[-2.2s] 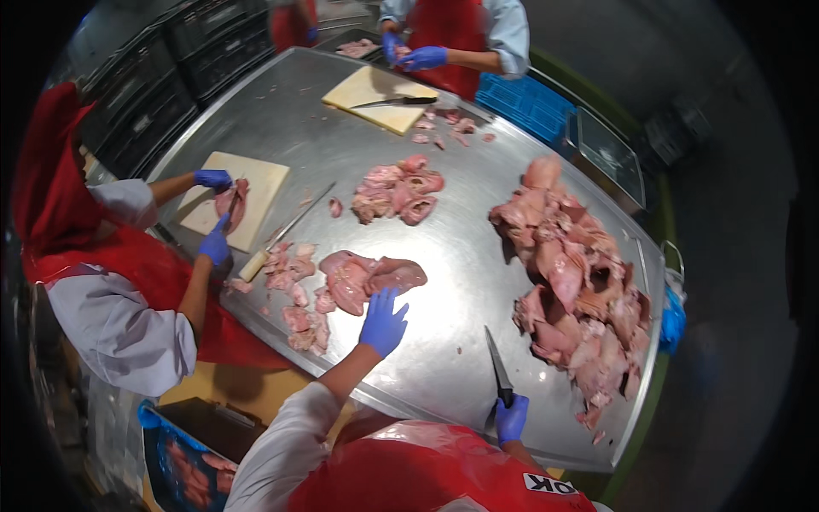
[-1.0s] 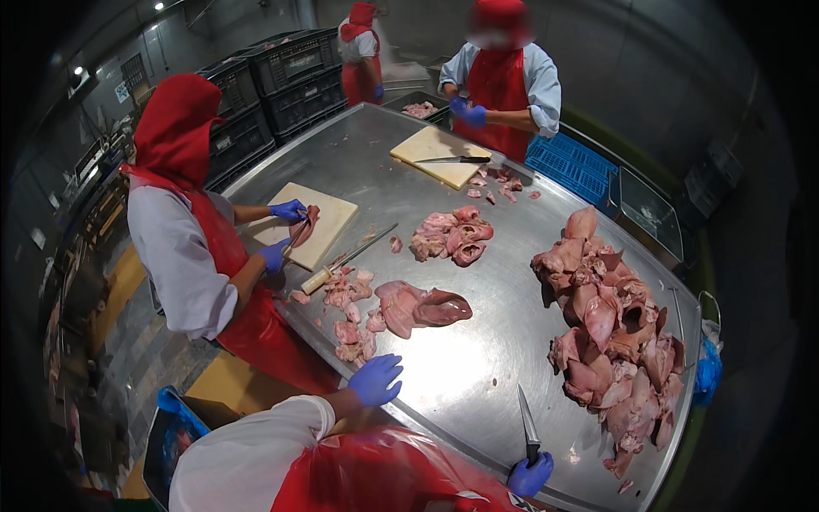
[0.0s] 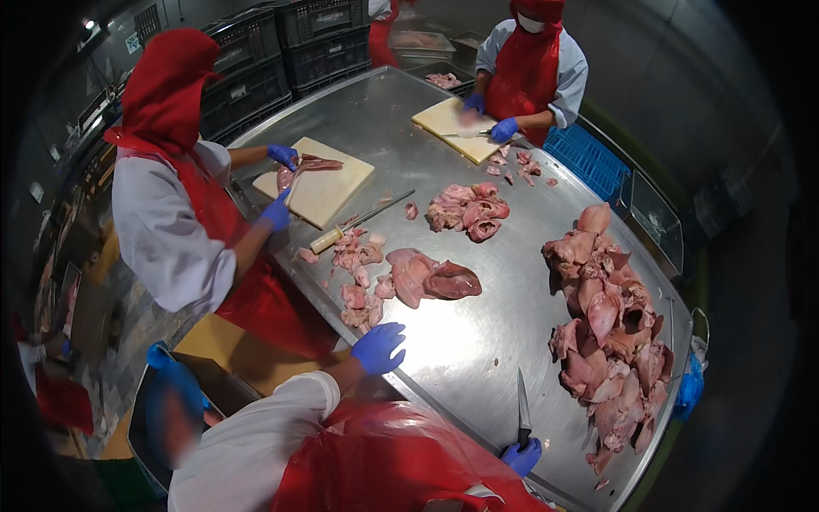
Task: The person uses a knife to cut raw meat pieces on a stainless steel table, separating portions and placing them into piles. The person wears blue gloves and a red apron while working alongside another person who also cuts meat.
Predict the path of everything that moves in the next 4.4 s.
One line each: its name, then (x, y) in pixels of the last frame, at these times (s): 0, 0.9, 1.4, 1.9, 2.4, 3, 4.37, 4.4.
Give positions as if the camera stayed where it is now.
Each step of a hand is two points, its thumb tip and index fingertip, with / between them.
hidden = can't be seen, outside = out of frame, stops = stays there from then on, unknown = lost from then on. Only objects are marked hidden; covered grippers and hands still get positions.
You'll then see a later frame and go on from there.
black-handled knife: (523, 412) (525, 413) (520, 414) (515, 414) (505, 419) (517, 413) (531, 415) (528, 415)
pig ear: (566, 253) (566, 253) (566, 253) (566, 253) (575, 247) (497, 302) (463, 352) (462, 352)
left hand: (403, 351)/(403, 338) (405, 350)/(405, 336) (399, 349)/(399, 337) (506, 326)/(509, 314) (565, 262)/(557, 242) (490, 323)/(491, 329) (460, 356)/(450, 341) (462, 359)/(451, 340)

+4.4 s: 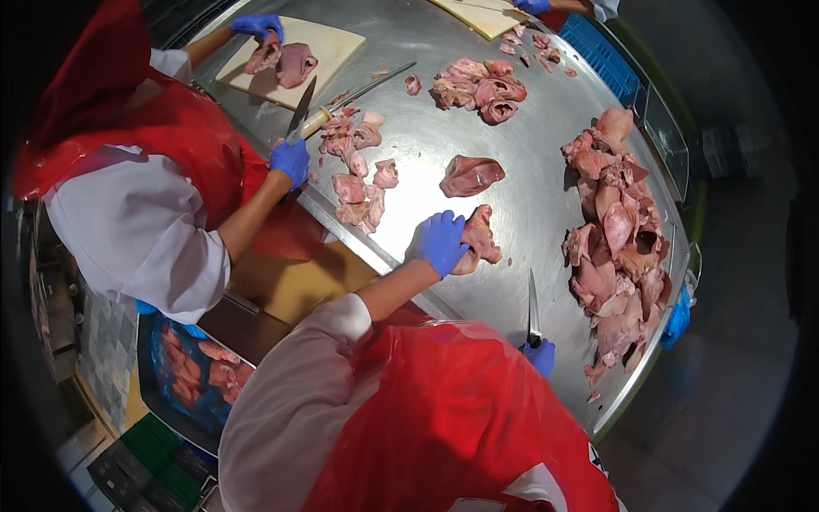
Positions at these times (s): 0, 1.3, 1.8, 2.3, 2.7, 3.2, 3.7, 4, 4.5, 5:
black-handled knife: (532, 312) (534, 311) (531, 298) (518, 288) (517, 294) (507, 286) (506, 292) (502, 290) (495, 267) (492, 263)
pig ear: (471, 244) (465, 230) (466, 223) (477, 253) stops
left hand: (471, 252)/(458, 230) (456, 243)/(453, 232) (477, 240)/(478, 213) (484, 274)/(485, 245) (489, 275)/(493, 253) (488, 255)/(491, 247) (488, 256)/(490, 249) stops
right hand: (526, 345)/(540, 344) (531, 340)/(539, 345) (528, 328)/(527, 335) (519, 321)/(520, 330) (519, 324)/(520, 331) (512, 323)/(513, 330) (508, 325)/(512, 333) (507, 322)/(513, 329) (502, 299)/(511, 306) (498, 289)/(507, 295)

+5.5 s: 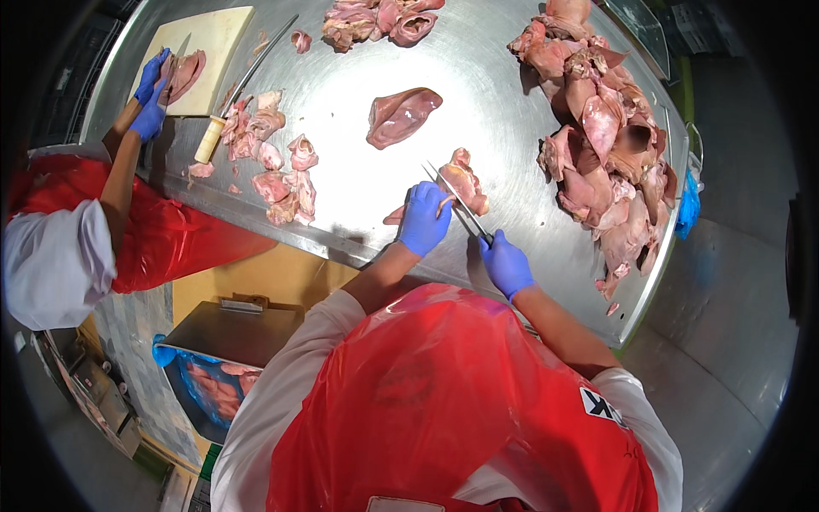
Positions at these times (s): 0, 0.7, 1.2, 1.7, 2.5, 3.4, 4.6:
black-handled knife: (466, 209) (494, 238) (447, 190) (501, 248) (471, 206) (494, 241) (451, 227)
pig ear: (431, 201) (434, 201) (429, 202) (440, 200) (424, 216) (402, 190) (379, 209)
left hand: (449, 206)/(444, 197) (442, 217)/(440, 206) (440, 217)/(440, 209) (451, 209)/(444, 190) (436, 224)/(447, 211) (410, 193)/(403, 188) (371, 193)/(381, 194)
right hand: (480, 240)/(493, 242) (508, 276)/(518, 280) (466, 225)/(479, 225) (513, 278)/(526, 276) (485, 241)/(496, 243) (513, 268)/(524, 268) (475, 249)/(486, 246)

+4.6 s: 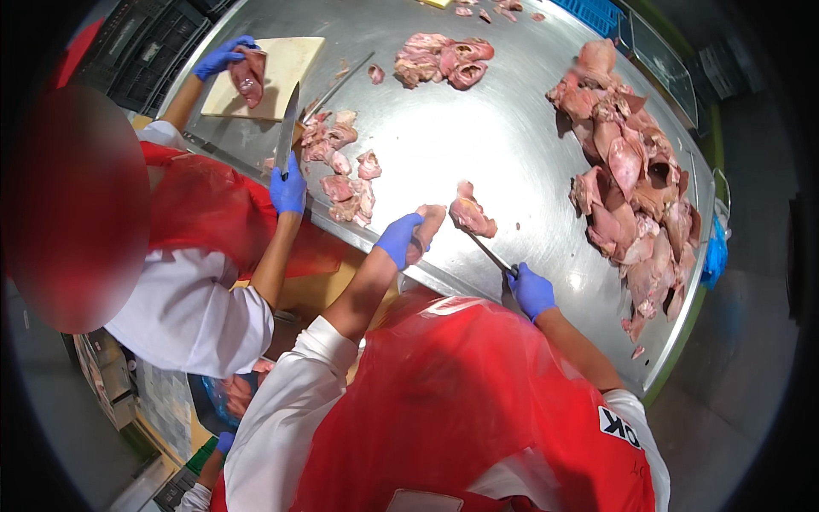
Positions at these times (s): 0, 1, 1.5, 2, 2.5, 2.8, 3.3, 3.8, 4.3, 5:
black-handled knife: (489, 253) (558, 270) (553, 269) (557, 270) (554, 267) (558, 266) (570, 263) (570, 264) (540, 257) (498, 241)
pig ear: (426, 229) (350, 107) stops
meaty ear base chunk: (471, 212) (471, 212) (455, 105) (421, 83) stops
pig ear: (572, 99) (572, 99) (572, 99) (572, 99) (571, 99) (506, 163) (480, 203) (474, 189) (456, 208) (454, 208)
left hand: (421, 212)/(429, 216) (447, 135)/(422, 112) (461, 125)/(449, 86) (542, 137)/(537, 120) (551, 93)/(550, 98) (464, 163)/(468, 166) (482, 203)/(471, 190) (478, 194)/(472, 186) (470, 218)/(462, 203) (456, 223)/(460, 207)
right hand: (509, 275)/(519, 274) (554, 296)/(556, 305) (551, 301)/(553, 309) (550, 297)/(548, 306) (548, 295)/(545, 306) (552, 293)/(547, 303) (559, 287)/(556, 296) (559, 289)/(558, 298) (536, 290)/(539, 293) (513, 268)/(523, 271)

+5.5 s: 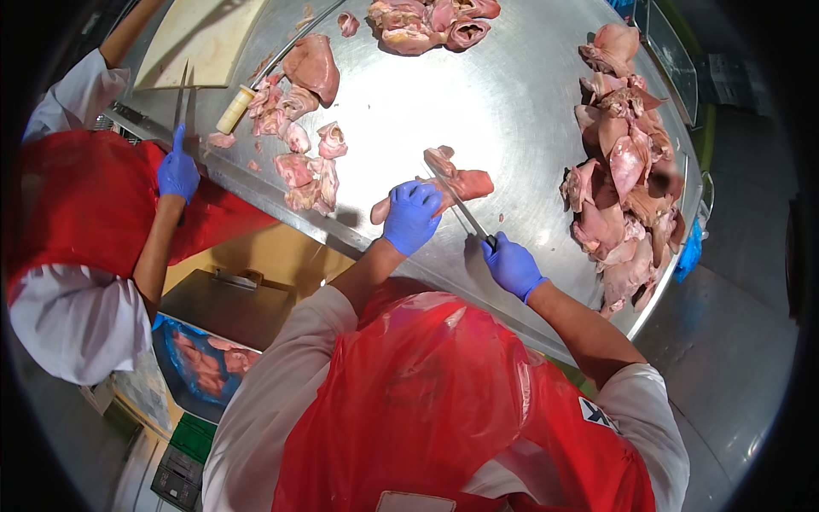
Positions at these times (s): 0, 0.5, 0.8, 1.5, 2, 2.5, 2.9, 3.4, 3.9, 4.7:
black-handled knife: (466, 212) (435, 174) (451, 200) (454, 230) (447, 230) (461, 248) (464, 247) (509, 237) (504, 251) (472, 231)
pig ear: (431, 195) (424, 194) (412, 201) (413, 203) (410, 204) (409, 197) (405, 207) (391, 184) (396, 208) (355, 133)
meaty ear base chunk: hidden hidden hidden hidden hidden hidden (501, 262) (501, 262) (501, 262) (445, 208)
left hand: (435, 211)/(439, 198) (429, 207)/(434, 192) (415, 222)/(421, 207) (420, 224)/(417, 215) (419, 225)/(415, 214) (411, 201)/(414, 198) (399, 193)/(399, 186) (392, 168)/(387, 169) (398, 232)/(398, 221) (335, 133)/(325, 124)
right hand: (483, 246)/(498, 247) (453, 214)/(463, 213) (467, 239)/(473, 239) (472, 265)/(483, 264) (462, 260)/(471, 259) (477, 277)/(487, 277) (488, 286)/(498, 286) (510, 275)/(514, 278) (504, 288)/(510, 290) (490, 263)/(500, 261)

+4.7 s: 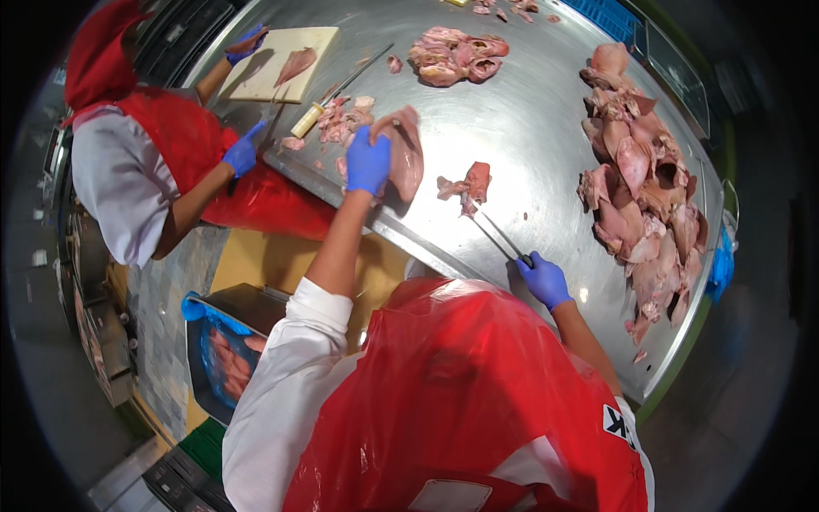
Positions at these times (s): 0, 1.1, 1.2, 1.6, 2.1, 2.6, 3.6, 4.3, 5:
black-handled knife: (502, 234) (557, 274) (560, 278) (571, 291) (583, 291) (578, 292) (586, 288) (534, 265) (515, 244)
pig ear: (402, 151) (396, 106) stops
meaty ear base chunk: (470, 187) (439, 74) stops
pig ear: hidden (603, 108) (603, 108) (609, 112) (596, 124) (596, 113) (494, 203) (480, 206) (481, 202)
left hand: (385, 135)/(378, 131) (498, 102)/(479, 79) (509, 114)/(492, 91) (603, 130)/(583, 102) (568, 125)/(562, 125) (599, 123)/(582, 124) (476, 218)/(472, 190) (480, 216)/(483, 210) (485, 214)/(485, 208)
right hand: (520, 262)/(530, 264) (549, 307)/(548, 315) (549, 307)/(548, 315) (556, 308)/(547, 313) (563, 306)/(556, 312) (562, 310)/(553, 317) (572, 304)/(563, 314) (535, 299)/(539, 304) (521, 272)/(526, 278)

